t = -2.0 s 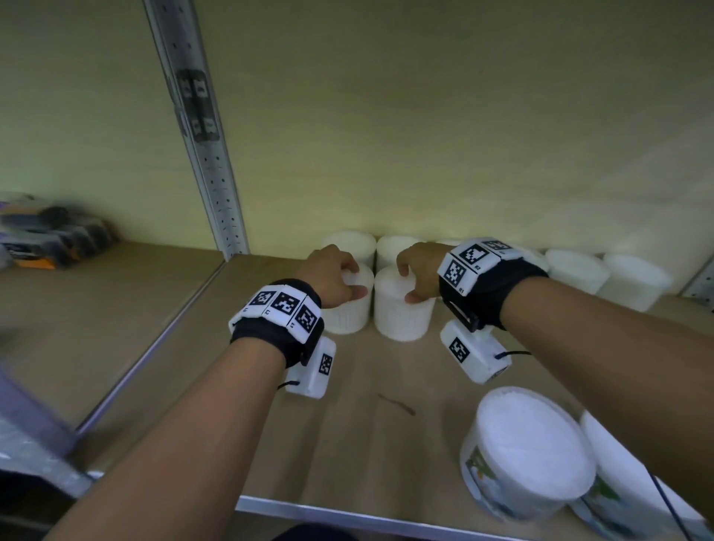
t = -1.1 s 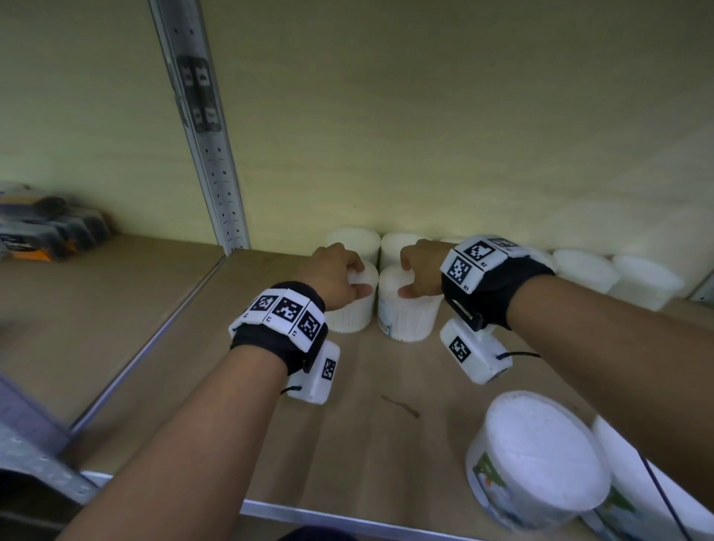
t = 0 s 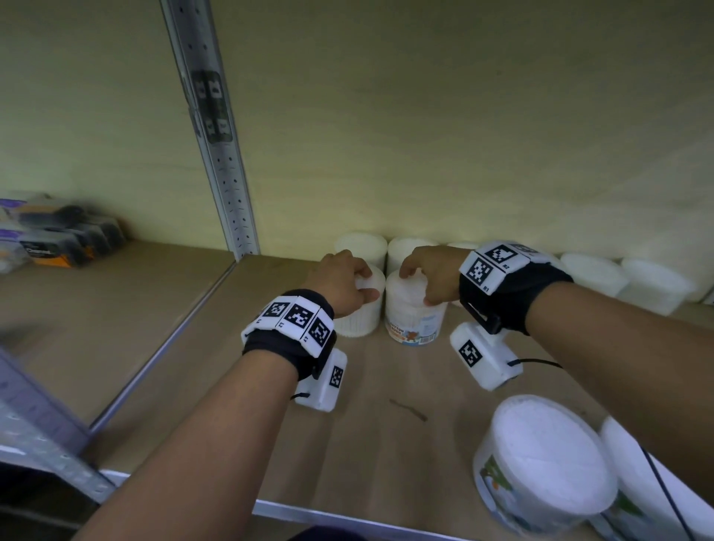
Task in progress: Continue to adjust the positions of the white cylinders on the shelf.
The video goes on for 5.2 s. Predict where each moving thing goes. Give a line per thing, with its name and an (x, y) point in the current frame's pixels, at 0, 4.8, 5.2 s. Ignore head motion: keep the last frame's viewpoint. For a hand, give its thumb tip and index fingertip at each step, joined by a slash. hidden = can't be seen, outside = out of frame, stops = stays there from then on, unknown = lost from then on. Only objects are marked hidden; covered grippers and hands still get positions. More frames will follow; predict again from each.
left hand: (376, 291)/(367, 271) (365, 290)/(366, 266) (363, 297)/(367, 271)

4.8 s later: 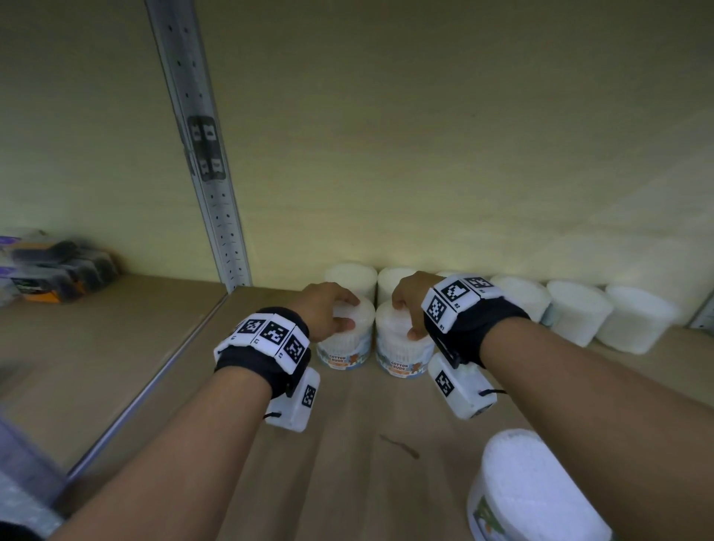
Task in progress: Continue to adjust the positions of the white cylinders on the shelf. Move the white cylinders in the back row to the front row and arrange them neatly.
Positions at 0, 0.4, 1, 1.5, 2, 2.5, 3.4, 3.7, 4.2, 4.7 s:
white cylindrical tub: (345, 339) (343, 344) (312, 428) (318, 500) (326, 518) (346, 533) hidden hidden hidden hidden
white cylindrical tub: hidden hidden (391, 436) (415, 500) (429, 516) (435, 513) hidden hidden hidden hidden
left hand: (354, 322)/(355, 298) (352, 329)/(356, 302) (318, 411)/(332, 370) (328, 475)/(343, 424) (343, 480)/(353, 428) (519, 343)/(509, 315) (610, 302)/(586, 282) (605, 304)/(581, 284) stops

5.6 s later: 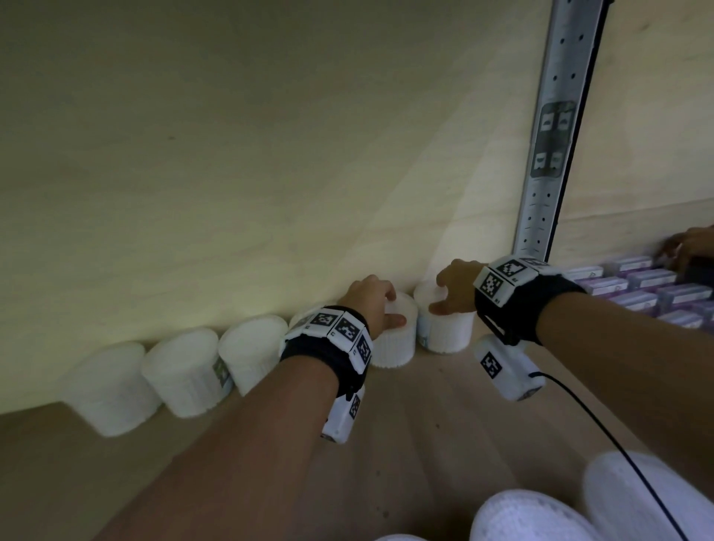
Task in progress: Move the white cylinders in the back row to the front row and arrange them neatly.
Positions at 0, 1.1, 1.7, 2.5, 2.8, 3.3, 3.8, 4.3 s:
left hand: (404, 317)/(390, 297) (403, 317)/(392, 297) (403, 317)/(393, 296) (402, 318)/(392, 297) (403, 318)/(393, 298) (384, 317)/(402, 298) (411, 310)/(387, 297) (395, 297)/(398, 280)
right hand: (426, 299)/(442, 275) (433, 301)/(444, 284) (423, 301)/(444, 282) (446, 301)/(430, 279) (431, 305)/(435, 280) stops

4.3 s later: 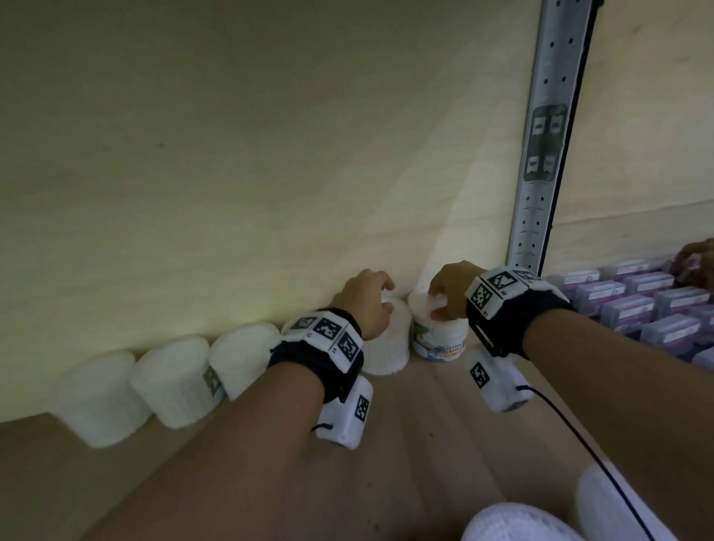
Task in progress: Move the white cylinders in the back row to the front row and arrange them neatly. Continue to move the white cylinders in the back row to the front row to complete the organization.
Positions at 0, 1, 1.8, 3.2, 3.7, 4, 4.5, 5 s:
white cylindrical tub: (386, 339) (388, 340) (387, 341) (398, 367) (435, 444) (454, 456) (457, 462) (443, 475)
white cylindrical tub: (437, 328) (438, 328) (437, 328) (457, 355) (480, 381) (499, 401) (545, 450) (554, 459)
left hand: (388, 303)/(391, 285) (401, 305)/(386, 289) (396, 300)/(383, 286) (411, 353)/(409, 322) (457, 445)/(453, 391) (473, 469)/(469, 408) (491, 476)/(476, 410) (300, 380)/(299, 343)
right hand: (426, 309)/(432, 285) (424, 314)/(434, 288) (418, 314)/(435, 296) (449, 347)/(459, 317) unknown

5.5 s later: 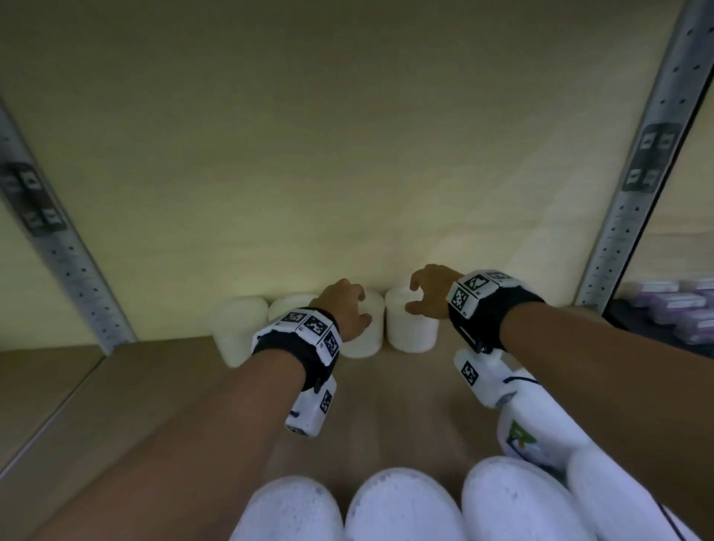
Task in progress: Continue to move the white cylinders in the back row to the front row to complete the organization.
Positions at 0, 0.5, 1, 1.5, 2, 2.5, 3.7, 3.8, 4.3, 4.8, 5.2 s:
left hand: (371, 315)/(359, 294) (372, 314)/(359, 298) (372, 315)/(360, 297) (371, 316)/(361, 297) (372, 316)/(362, 297) (372, 316)/(362, 298) (372, 316)/(363, 297) (371, 316)/(364, 298) (366, 319)/(369, 299) (369, 299)/(355, 292) (346, 310)/(367, 296)
right hand: (405, 303)/(419, 289) (407, 309)/(415, 287) (423, 305)/(407, 288) (397, 304)/(415, 291) (416, 300)/(404, 284) (392, 306)/(413, 293) (417, 306)/(401, 289) (418, 306)/(400, 288) (409, 297)/(406, 293) (407, 292)/(406, 287) (408, 294)/(407, 294)

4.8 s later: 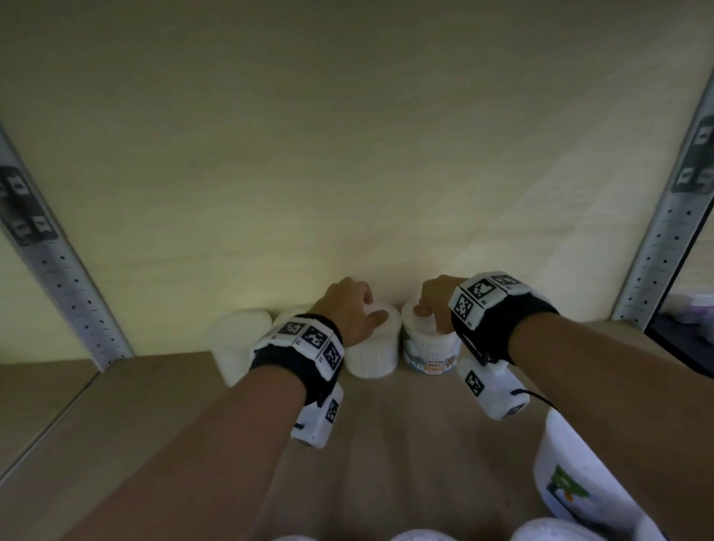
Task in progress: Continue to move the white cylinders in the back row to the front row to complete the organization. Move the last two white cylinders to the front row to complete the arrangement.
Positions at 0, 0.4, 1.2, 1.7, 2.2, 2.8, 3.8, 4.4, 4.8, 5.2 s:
white cylindrical tub: (290, 316) (290, 316) (290, 316) (290, 316) (290, 316) (290, 316) (290, 316) (290, 316) (290, 316) (289, 352)
white cylindrical tub: (373, 344) (371, 344) (373, 343) (376, 342) (373, 344) (377, 389) (411, 480) (402, 480) stops
white cylindrical tub: (431, 340) (431, 340) (430, 340) (430, 339) (432, 340) (450, 386) (495, 469) (507, 471) stops
left hand: (383, 314)/(367, 305) (357, 326)/(380, 310) (375, 325)/(379, 307) (392, 321)/(369, 309) (380, 332)/(378, 308) (391, 382)/(389, 346) (425, 512)/(417, 442) (268, 365)/(270, 333) (251, 333)/(250, 309) (250, 335)/(253, 313)

